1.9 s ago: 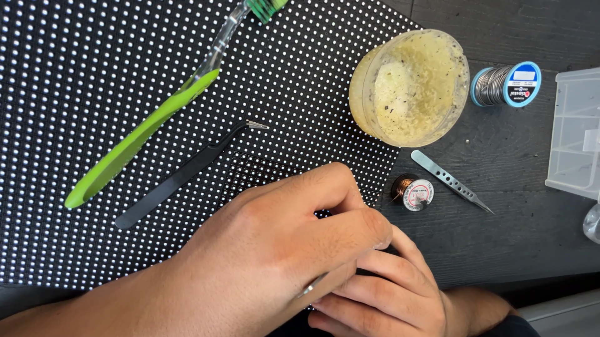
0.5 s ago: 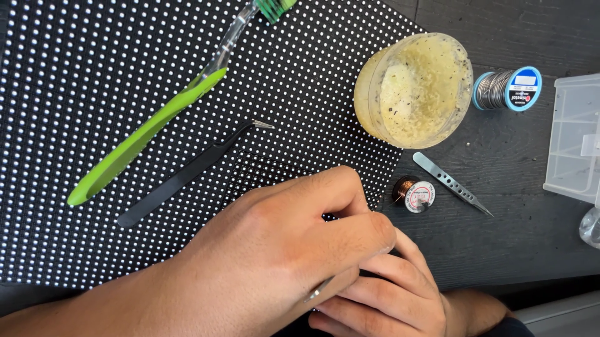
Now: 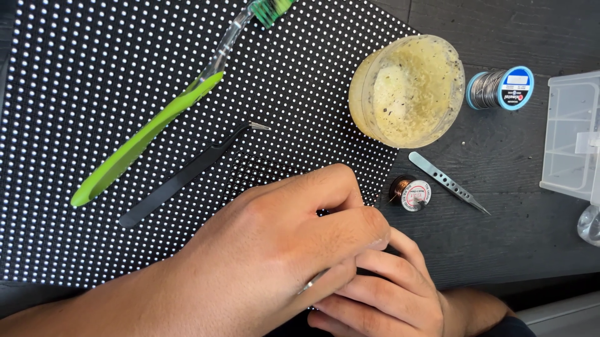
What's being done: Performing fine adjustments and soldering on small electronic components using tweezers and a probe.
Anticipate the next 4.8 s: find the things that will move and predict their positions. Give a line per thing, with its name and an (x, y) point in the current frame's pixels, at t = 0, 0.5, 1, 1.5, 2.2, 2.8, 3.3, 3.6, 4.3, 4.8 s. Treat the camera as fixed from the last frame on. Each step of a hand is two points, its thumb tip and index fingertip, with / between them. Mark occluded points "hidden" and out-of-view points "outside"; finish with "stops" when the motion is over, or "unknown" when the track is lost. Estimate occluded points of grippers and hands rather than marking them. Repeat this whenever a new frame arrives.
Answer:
curved silver tweezers: (310, 283) (315, 235) hidden hidden (394, 151) (402, 146) (370, 216) (356, 246) (368, 255) (375, 248)
left hand: (348, 236)/(349, 253) (408, 303)/(430, 315) outside unknown
right hand: (324, 310)/(315, 298) outside outside (447, 276)/outside (416, 228)/(576, 130) (411, 219)/(561, 121) (476, 235)/(582, 139) (466, 324)/(451, 275) (432, 317)/(401, 271) (431, 325)/(402, 276)

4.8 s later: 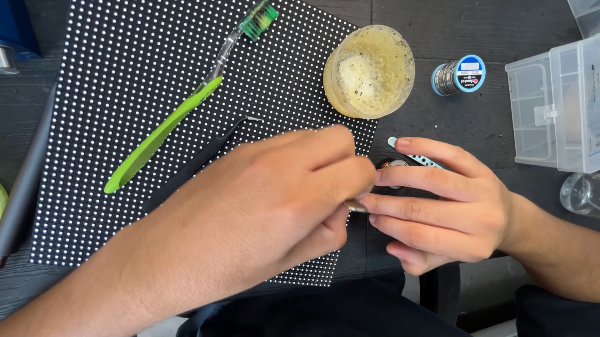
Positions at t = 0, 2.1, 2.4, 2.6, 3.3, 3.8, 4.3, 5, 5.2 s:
curved silver tweezers: (355, 206) (268, 144) stops
blue spool of solder wire: (459, 76) (468, 90) (485, 99) (445, 150) (427, 202) (427, 205) (446, 160) (445, 162) (444, 155)
left hand: (340, 205)/(339, 205) outside unknown
right hand: (395, 244)/(374, 215) (523, 151)/(526, 112) (531, 152)/(561, 121) (475, 204)/(523, 185) (439, 234)/(496, 218) (440, 234)/(491, 221) (427, 213)/(483, 205) (438, 231)/(482, 231) (440, 220)/(485, 214)

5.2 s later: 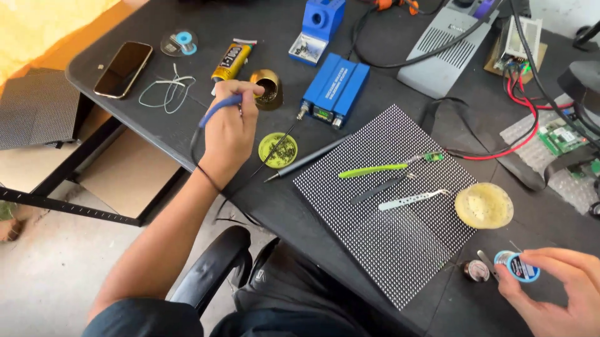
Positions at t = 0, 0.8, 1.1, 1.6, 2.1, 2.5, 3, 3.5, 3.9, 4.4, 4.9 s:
blue spool of solder wire: (517, 266) (510, 265) (513, 266) (511, 282) (512, 281) (513, 280) (513, 282) (519, 280) (547, 243) (521, 237) (521, 237)
yellow and blue soldering iron: (232, 99) (309, 131) (448, 210) (458, 230) (460, 231) (461, 231) (462, 233) (463, 233) (441, 254) (428, 256) (423, 263)
straight silver tweezers: (487, 263) (487, 263) (487, 263) (487, 263) (487, 263) (487, 263) (487, 263) (487, 263) (487, 263) (487, 263) (533, 278)
left hand: (251, 93)/(257, 92) (305, 129)/(309, 134) (427, 208)/(433, 207) (431, 218)/(437, 218) (434, 219)/(440, 220) (435, 220)/(440, 220) (436, 222)/(441, 223) (437, 224)/(442, 223) (421, 257)/(432, 263) (423, 263)/(431, 262) (426, 273)/(429, 267)
right hand: (501, 259)/(526, 254) (496, 258)/(526, 253) (495, 268)/(533, 260) (497, 286)/(539, 279) (499, 283)/(538, 277) (500, 283)/(539, 277) (500, 286)/(539, 278) (509, 279)/(545, 274) (548, 241)/(557, 239) (500, 265)/(519, 262) (530, 288)/(539, 287)

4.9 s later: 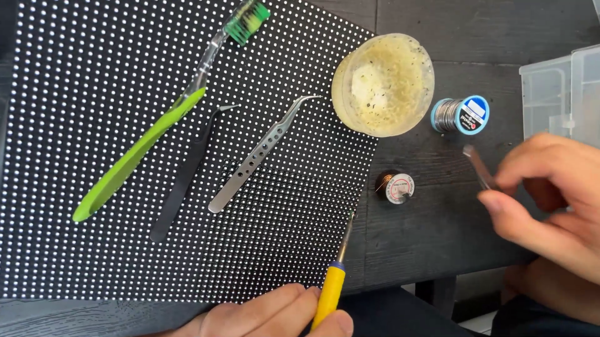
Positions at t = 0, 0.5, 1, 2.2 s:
yellow and blue soldering iron: (330, 293) (333, 289) (329, 287) outside
straight silver tweezers: (484, 173) (527, 220) (478, 232) (414, 231)
left hand: (340, 308)/(342, 312) (339, 305)/(344, 308) (335, 304)/(340, 308) outside
right hand: (485, 200)/(497, 189) (518, 236)/(507, 212) (451, 235)/(446, 226) (362, 222)/(330, 201)

